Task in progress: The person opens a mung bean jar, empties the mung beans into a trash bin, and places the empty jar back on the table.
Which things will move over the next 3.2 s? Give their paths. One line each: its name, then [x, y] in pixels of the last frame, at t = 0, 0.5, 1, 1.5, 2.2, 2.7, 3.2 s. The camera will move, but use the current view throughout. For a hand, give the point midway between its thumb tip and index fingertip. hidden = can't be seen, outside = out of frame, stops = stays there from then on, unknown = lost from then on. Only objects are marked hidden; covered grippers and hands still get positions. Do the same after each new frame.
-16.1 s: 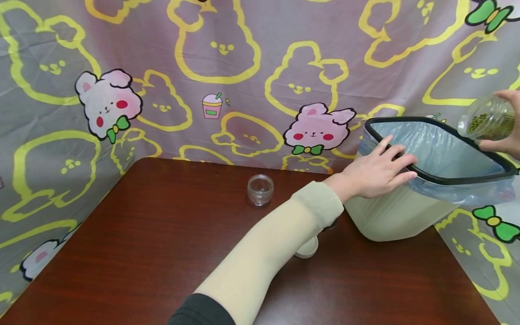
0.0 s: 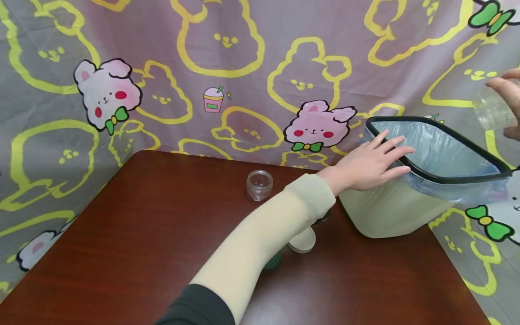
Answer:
clear mung bean jar: [494, 107] [443, 123] [393, 138] [343, 154] [282, 188] [251, 195] [234, 199]
left hand: [409, 161] [340, 151] [296, 156] [287, 173] [282, 190] [253, 197] [236, 201]

